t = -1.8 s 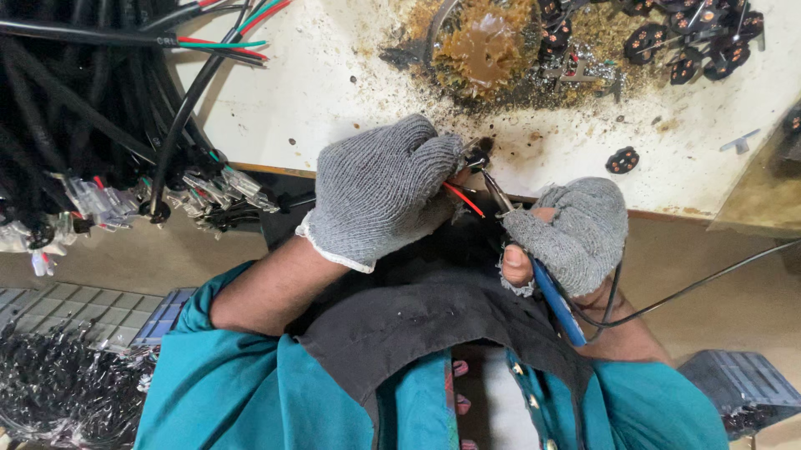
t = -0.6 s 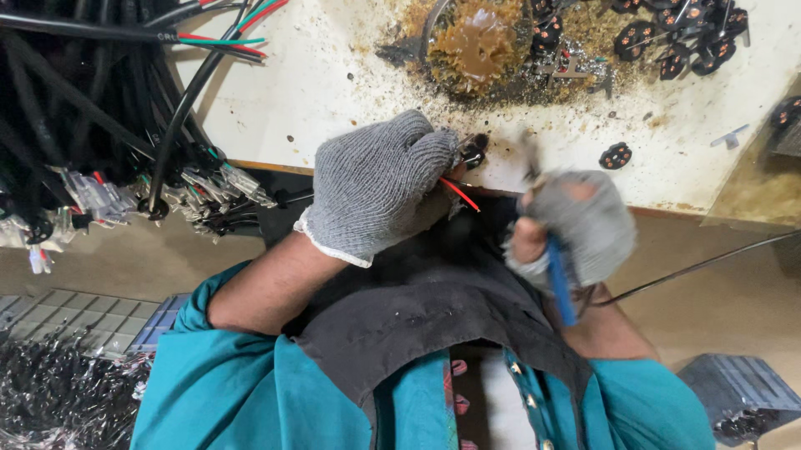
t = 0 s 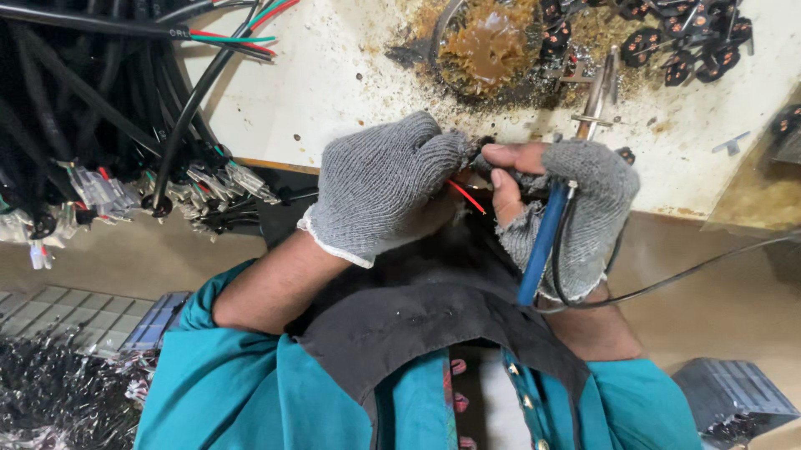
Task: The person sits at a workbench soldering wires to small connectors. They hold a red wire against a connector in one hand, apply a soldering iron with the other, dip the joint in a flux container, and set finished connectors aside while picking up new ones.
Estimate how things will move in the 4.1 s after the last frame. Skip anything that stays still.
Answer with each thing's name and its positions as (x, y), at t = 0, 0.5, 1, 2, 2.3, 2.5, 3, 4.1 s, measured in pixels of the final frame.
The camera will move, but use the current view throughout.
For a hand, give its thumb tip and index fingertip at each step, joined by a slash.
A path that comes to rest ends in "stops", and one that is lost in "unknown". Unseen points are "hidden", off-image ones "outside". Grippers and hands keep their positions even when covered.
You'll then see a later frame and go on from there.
blue-handled soldering iron: (563, 188) (566, 207) (571, 214) (576, 205) (594, 205) (569, 205) (575, 204) (585, 208)
black cable with red and green wires: (451, 184) (447, 193) (460, 202) (456, 202) (457, 198) (458, 196) (461, 190) (393, 81)
small round black connector: (479, 156) (484, 161) (485, 157) (482, 149) (481, 148) (481, 146) (478, 136) (404, 6)
left hand: (456, 190)/(459, 151) (457, 205)/(452, 189) (461, 215)/(457, 185) (464, 223)/(454, 188) (458, 210)/(452, 201) (462, 205)/(451, 192) (457, 198)/(446, 180) (434, 109)/(410, 111)
right hand: (504, 182)/(530, 164) (464, 216)/(481, 176) (486, 213)/(496, 205) (498, 223)/(492, 208) (514, 204)/(516, 195) (486, 212)/(497, 185) (499, 206)/(510, 187) (500, 191)/(514, 186)

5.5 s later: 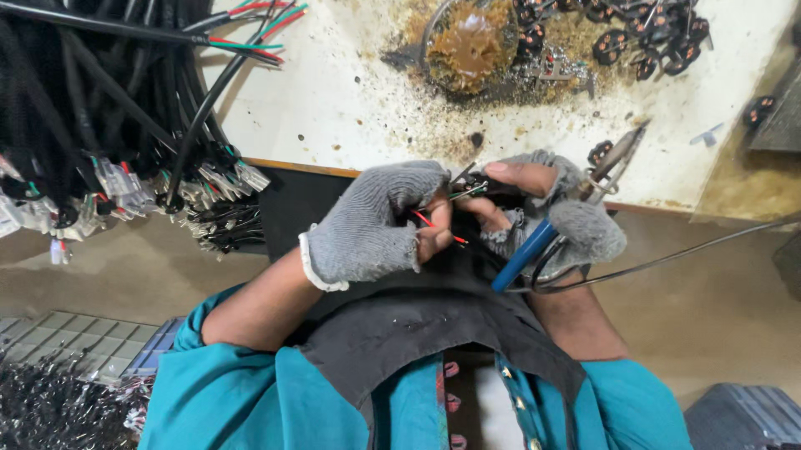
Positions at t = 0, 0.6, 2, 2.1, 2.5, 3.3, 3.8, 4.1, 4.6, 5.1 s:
blue-handled soldering iron: (561, 219) (532, 188) (519, 254) (518, 254) (511, 258) (522, 253) (514, 266) (516, 260) (529, 254) (683, 197)
black cable with red and green wires: (425, 219) (430, 171) (437, 163) (438, 162) (439, 164) (438, 166) (438, 167) (441, 167) (436, 166) (433, 162)
small round black connector: (476, 188) (453, 157) stops
left hand: (451, 248)/(434, 233) (434, 191)/(424, 159) (442, 181)/(428, 154) (445, 177)/(431, 154) (446, 175)/(437, 151) (446, 175)/(440, 148) (444, 177)/(438, 153) (447, 173)/(441, 146) (442, 175)/(438, 150) (440, 171)/(431, 153)
right hand: (480, 187)/(498, 165) (464, 168)/(479, 149) (475, 251)/(484, 229) (480, 245)/(487, 223) (485, 243)/(479, 227) (487, 242)/(488, 221) (484, 253)/(497, 264) (496, 249)/(486, 230) (492, 237)/(496, 220) (588, 181)/(681, 160)

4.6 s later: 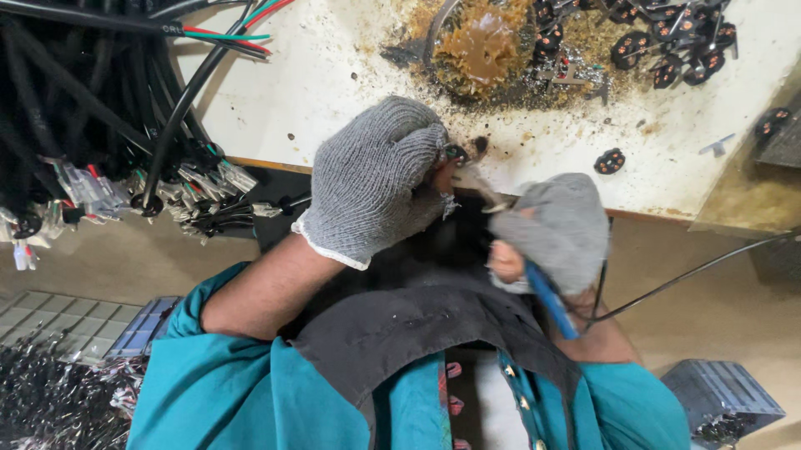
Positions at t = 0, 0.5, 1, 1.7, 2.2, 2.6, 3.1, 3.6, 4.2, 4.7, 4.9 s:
blue-handled soldering iron: (526, 256) (686, 208) outside (525, 164) (509, 180) (578, 194) (698, 126) (538, 206) (544, 200) (551, 176) (561, 214)
black cable with red and green wires: (436, 166) (433, 161) (429, 154) (426, 153) (375, 176) hidden hidden hidden hidden hidden hidden
small round black connector: (609, 161) (609, 161) hidden hidden hidden hidden hidden (450, 189) (456, 198) (438, 187) (429, 181)
left hand: (440, 175)/(438, 150) (439, 171)/(430, 153) (441, 161)/(429, 153) (440, 161)/(431, 142) (371, 206)/(358, 170) unknown
right hand: (488, 236)/(494, 221) (590, 185)/(689, 170) (612, 133)/(727, 77) (479, 155)/(494, 135) (467, 169)/(459, 150) (518, 168)/(537, 153) (622, 85)/(718, 85) (469, 204)/(471, 188) (466, 196)/(484, 185) (497, 140)/(488, 110) (499, 205)/(508, 185)

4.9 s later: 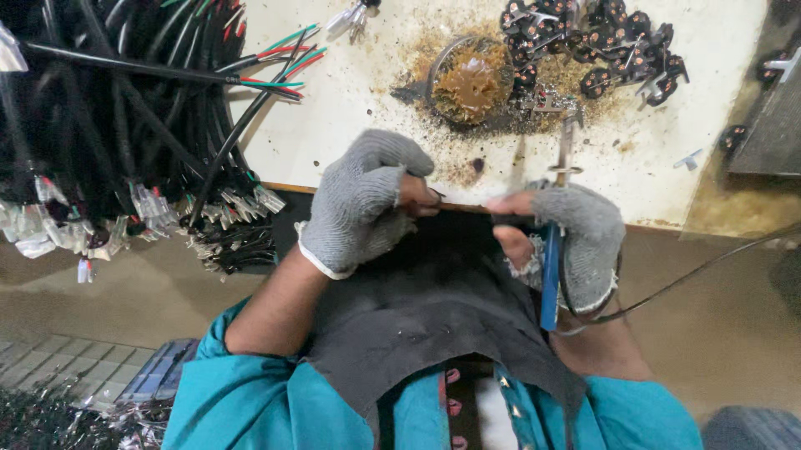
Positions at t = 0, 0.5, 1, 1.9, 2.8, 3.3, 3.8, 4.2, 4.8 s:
blue-handled soldering iron: (556, 225) (503, 240) (490, 242) (490, 245) (526, 253) (527, 253) (517, 253) stops
small round black connector: (434, 198) (443, 178) (451, 179) (439, 162) (458, 180) (459, 182) (454, 181) stops
left hand: (415, 209)/(422, 201) (415, 191)/(437, 164) (424, 196)/(454, 162) (421, 194)/(440, 150) (441, 192)/(456, 174) stops
right hand: (499, 220)/(506, 203) (473, 249)/(508, 248) (464, 256)/(519, 259) (463, 257)/(498, 259) (489, 260)/(508, 247) (489, 256)/(509, 245) (488, 254)/(492, 251) (485, 265)/(496, 258) (484, 264)/(499, 254)

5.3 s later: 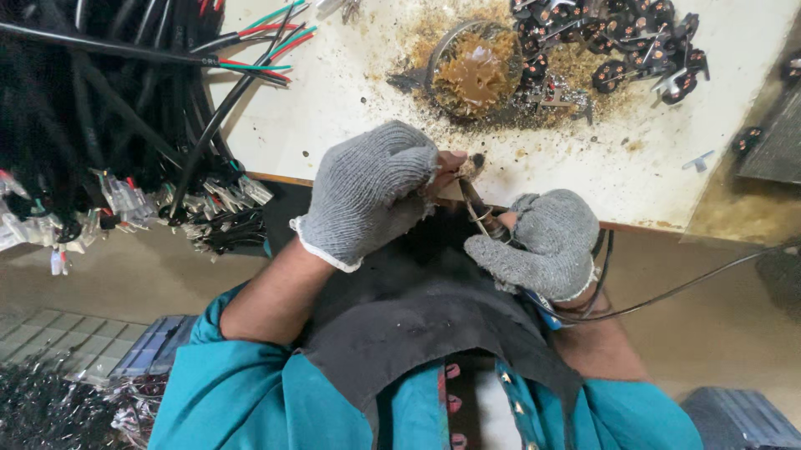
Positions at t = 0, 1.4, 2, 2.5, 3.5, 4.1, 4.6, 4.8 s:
blue-handled soldering iron: (503, 244) (531, 266) (590, 254) (635, 232) (565, 217) (603, 221) (539, 192) (538, 191)
small round black connector: (451, 172) (425, 157) (434, 180) (452, 192) (425, 224) (443, 223) (479, 163) (480, 163)
left hand: (428, 190)/(455, 160) (427, 161)/(430, 135) (406, 189)/(429, 168) (449, 211)/(448, 186) (430, 252)/(428, 208) (428, 243)/(451, 209) (371, 165)/(375, 157) (194, 118)/(180, 108)
right hand: (471, 254)/(496, 242) (489, 258)/(501, 244) (566, 221)/(576, 203) (573, 199)/(605, 163) (518, 170)/(522, 158) (535, 182)/(591, 187) (470, 175)/(509, 177) (468, 171)/(499, 171)

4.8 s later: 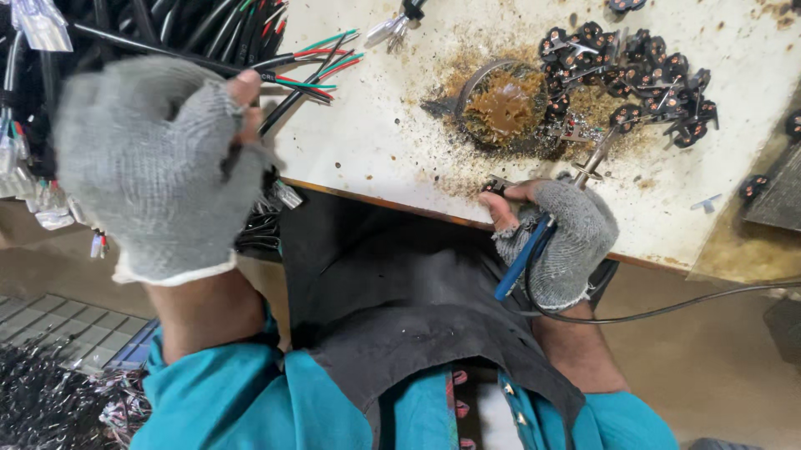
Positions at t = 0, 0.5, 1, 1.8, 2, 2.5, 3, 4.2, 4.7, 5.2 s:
blue-handled soldering iron: (551, 219) (545, 221) (542, 217) (571, 248) (570, 250) (569, 254) (580, 249) (589, 238) (537, 231) (541, 230)
black cable with red and green wires: (163, 53) (229, 99) (257, 265) (457, 236) (455, 243) (459, 257) (435, 249) (412, 186) (426, 123) (428, 121)
left hand: (241, 125)/(231, 115) (244, 105)/(231, 78) (221, 286)/(224, 259) (441, 274)/(451, 233) (444, 271)/(455, 237) (452, 267)/(442, 261) (452, 296)/(448, 246) (451, 177)/(430, 182) (455, 132)/(437, 124) (459, 127)/(443, 121)
right hand: (484, 194)/(514, 196) (482, 192)/(514, 196) (478, 194)/(509, 194) (479, 235)/(491, 220) (488, 253)/(495, 232) (485, 248)/(486, 239) (491, 249)/(498, 237) (515, 214)/(531, 214) (499, 217)/(512, 228) (491, 200)/(511, 198)

